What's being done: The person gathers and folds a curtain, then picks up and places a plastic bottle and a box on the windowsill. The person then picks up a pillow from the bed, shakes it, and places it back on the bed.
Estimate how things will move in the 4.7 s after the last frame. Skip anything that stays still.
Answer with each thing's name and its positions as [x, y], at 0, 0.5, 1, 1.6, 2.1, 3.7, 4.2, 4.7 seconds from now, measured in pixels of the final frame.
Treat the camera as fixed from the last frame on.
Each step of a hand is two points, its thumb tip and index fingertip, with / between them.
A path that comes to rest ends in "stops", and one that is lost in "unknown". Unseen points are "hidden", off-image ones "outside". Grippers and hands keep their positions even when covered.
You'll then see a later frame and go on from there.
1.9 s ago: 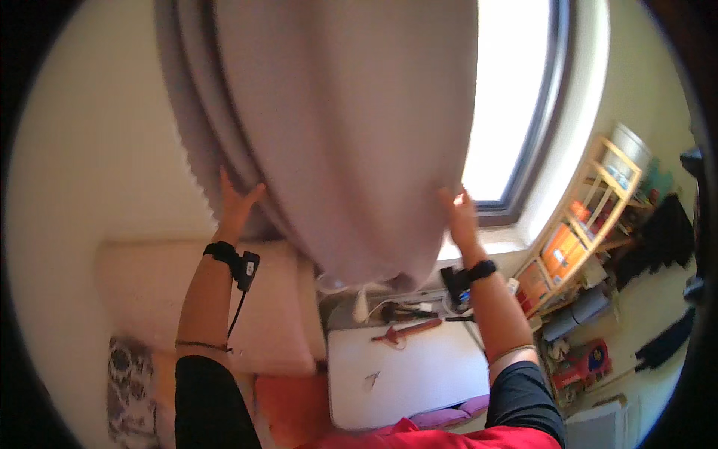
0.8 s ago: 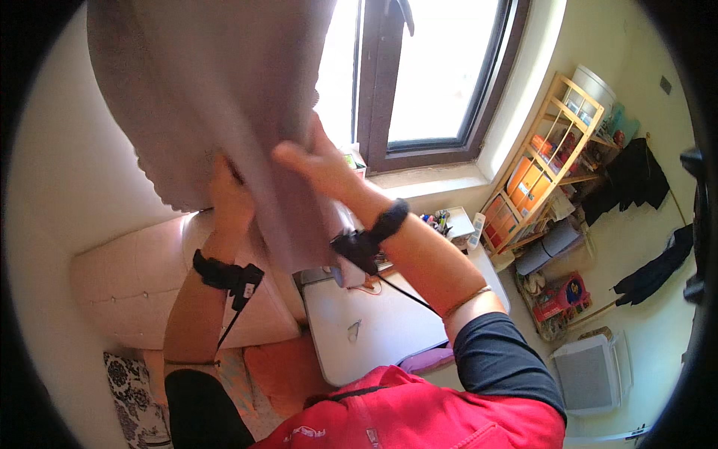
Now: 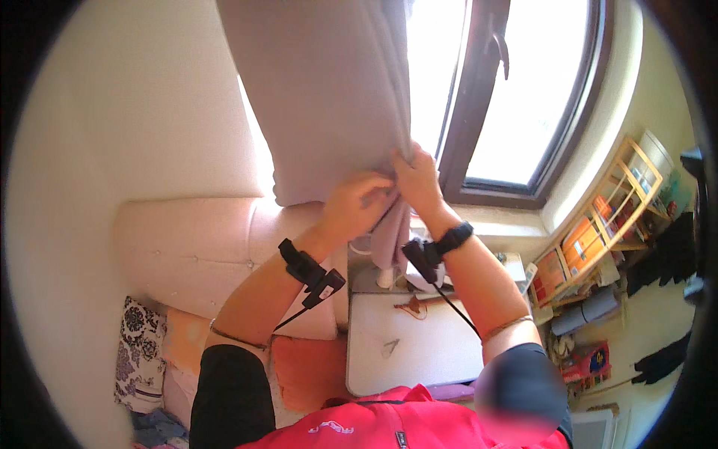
mauve scalloped curtain: [325, 107] [354, 74] [253, 71] [289, 113] [323, 124] [317, 145] [309, 196] [307, 216]
left hand: [370, 190]/[367, 167] [366, 146]/[353, 124] [280, 117]/[289, 115] [292, 169]/[289, 168] [325, 162]/[324, 162] [328, 202]/[341, 197] [339, 287]/[336, 260] [346, 347]/[346, 333]
right hand: [388, 157]/[390, 149] [357, 184]/[352, 150] [236, 57]/[264, 1] [290, 235]/[314, 186] [354, 170]/[352, 159] [376, 235]/[367, 221] [393, 290]/[375, 267] [367, 330]/[357, 321]

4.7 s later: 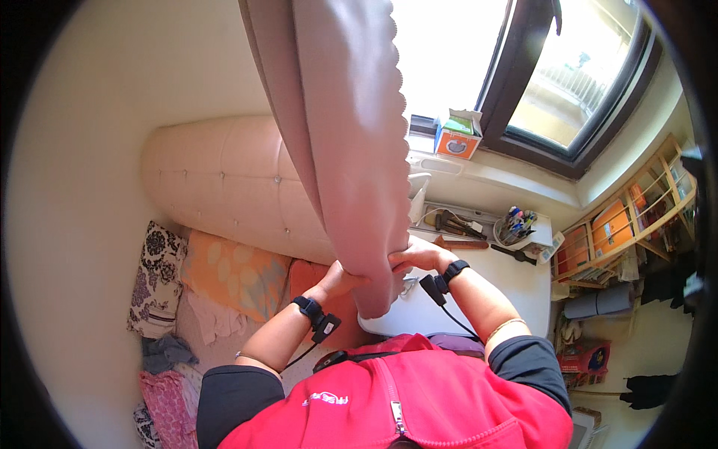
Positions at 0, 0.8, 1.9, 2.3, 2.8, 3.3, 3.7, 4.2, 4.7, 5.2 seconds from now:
mauve scalloped curtain: [346, 135] [369, 121] [358, 134] [353, 152] [353, 170] [358, 175] [361, 175] [367, 146] [357, 120] [359, 65]
left hand: [369, 275]/[370, 260] [372, 245]/[377, 233] [376, 246]/[368, 226] [369, 267]/[371, 252] [367, 286]/[372, 262] [371, 293]/[371, 282] [364, 292]/[369, 291] [364, 260]/[359, 234] [379, 239]/[381, 232] [329, 156]/[330, 138]
right hand: [392, 259]/[383, 249] [406, 227]/[399, 219] [403, 234]/[406, 220] [407, 256]/[401, 231] [390, 286]/[385, 269] [398, 283]/[397, 274] [398, 273]/[390, 269] [398, 237]/[395, 229] [391, 217]/[374, 217] [381, 119]/[370, 117]

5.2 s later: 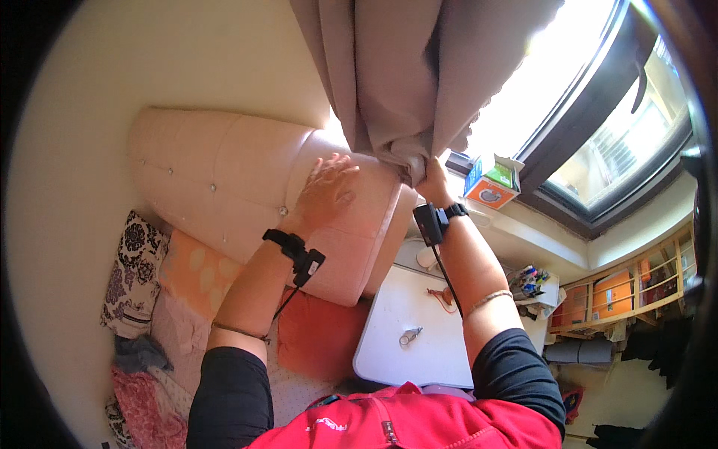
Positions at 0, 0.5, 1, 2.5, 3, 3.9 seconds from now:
mauve scalloped curtain: [404, 79] [365, 60] [367, 58] [371, 18] outside [373, 39]
right hand: [419, 151]/[404, 146] [377, 136]/[383, 146] [377, 142]/[378, 134] [483, 317]/[476, 313] [464, 349]/[458, 347] [460, 363]/[454, 361]

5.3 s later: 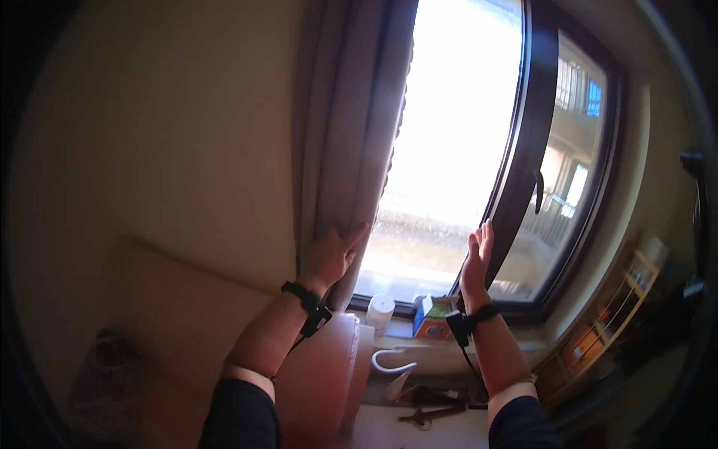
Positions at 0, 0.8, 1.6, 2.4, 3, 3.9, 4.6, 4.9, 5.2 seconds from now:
mauve scalloped curtain: [350, 135] [313, 158] [300, 219] [288, 193] [305, 206] [308, 212] [307, 234] [304, 241] [307, 246]
left hand: [352, 256]/[364, 228] [315, 237]/[314, 239] [330, 309]/[323, 308] [327, 310]/[315, 306] [340, 308]/[320, 315] [329, 296]/[329, 286] [323, 285]/[316, 280] [323, 289]/[317, 281] [322, 291]/[320, 287]
right hand: [472, 238]/[487, 223] [293, 162]/[306, 144] [400, 357]/[392, 345] outside [487, 444]/[481, 441] [474, 442]/[466, 441] [378, 313]/[384, 290] [372, 321]/[375, 297] [339, 294]/[347, 272]

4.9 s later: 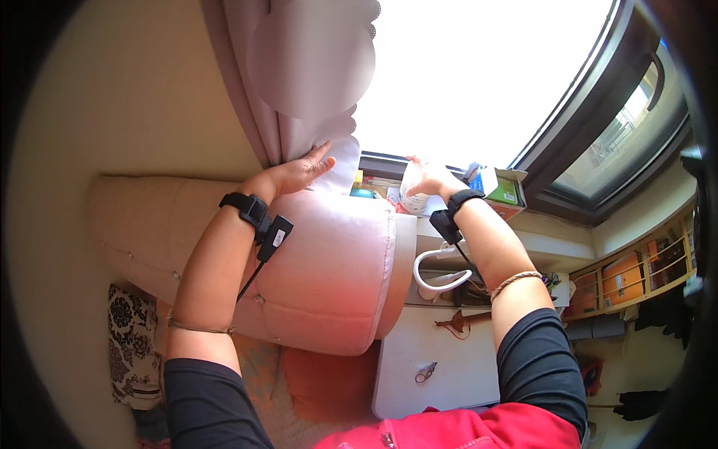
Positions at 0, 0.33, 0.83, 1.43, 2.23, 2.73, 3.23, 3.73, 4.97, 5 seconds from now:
mauve scalloped curtain: [294, 88] [301, 92] [296, 85] [288, 85] [295, 86] [298, 81] [300, 80] [300, 92] [300, 105] [300, 105]
left hand: [333, 161]/[324, 144] [331, 164]/[329, 153] [301, 163]/[282, 157] [294, 172]/[285, 173] [307, 182]/[298, 175] [304, 182]/[295, 172] [302, 183]/[292, 176] [304, 185]/[295, 180] stops
right hand: [409, 195]/[411, 159] [360, 160]/[370, 124] [311, 138]/[317, 134] [352, 143]/[363, 147] [343, 172]/[328, 165] [420, 177]/[422, 149] [412, 184]/[414, 155] [416, 192]/[407, 157] [410, 186]/[407, 154] [409, 187]/[407, 155]

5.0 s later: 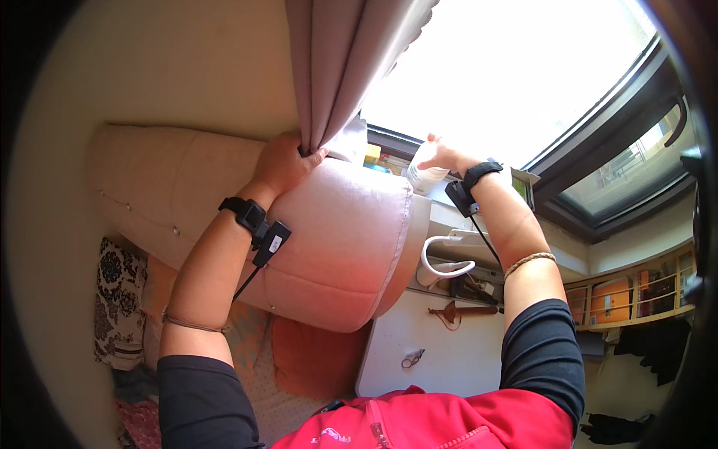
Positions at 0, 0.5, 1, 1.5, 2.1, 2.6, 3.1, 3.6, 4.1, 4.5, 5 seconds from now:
mauve scalloped curtain: [348, 67] [350, 57] [387, 35] stops
white plastic bottle: [424, 168] [426, 171] [477, 172] [500, 243] [494, 259] [472, 275] [458, 251] [456, 259] [463, 285] [481, 285] [480, 287]
white bottle lid: [433, 150] [438, 154] [514, 154] [542, 235] [537, 251] [505, 263] [493, 246] [493, 254] [541, 267] [526, 282] [524, 287]
left hand: [324, 151]/[313, 147] [319, 149]/[311, 136] [429, 193]/[420, 169] [492, 268]/[467, 208] [486, 281]/[463, 225] [468, 294]/[448, 259] [463, 276]/[432, 230] [450, 270]/[425, 230] [431, 264]/[463, 272] [449, 274]/[464, 264] [462, 290]/[450, 245]
right hand: [423, 171]/[425, 139] [429, 172]/[433, 143] [502, 179]/[494, 131] [540, 224]/[524, 201] [546, 224]/[511, 217] [508, 235]/[487, 250] [498, 217]/[478, 228] [495, 237]/[479, 228] [516, 307]/[529, 245] [513, 304]/[517, 242] [524, 305]/[521, 252]

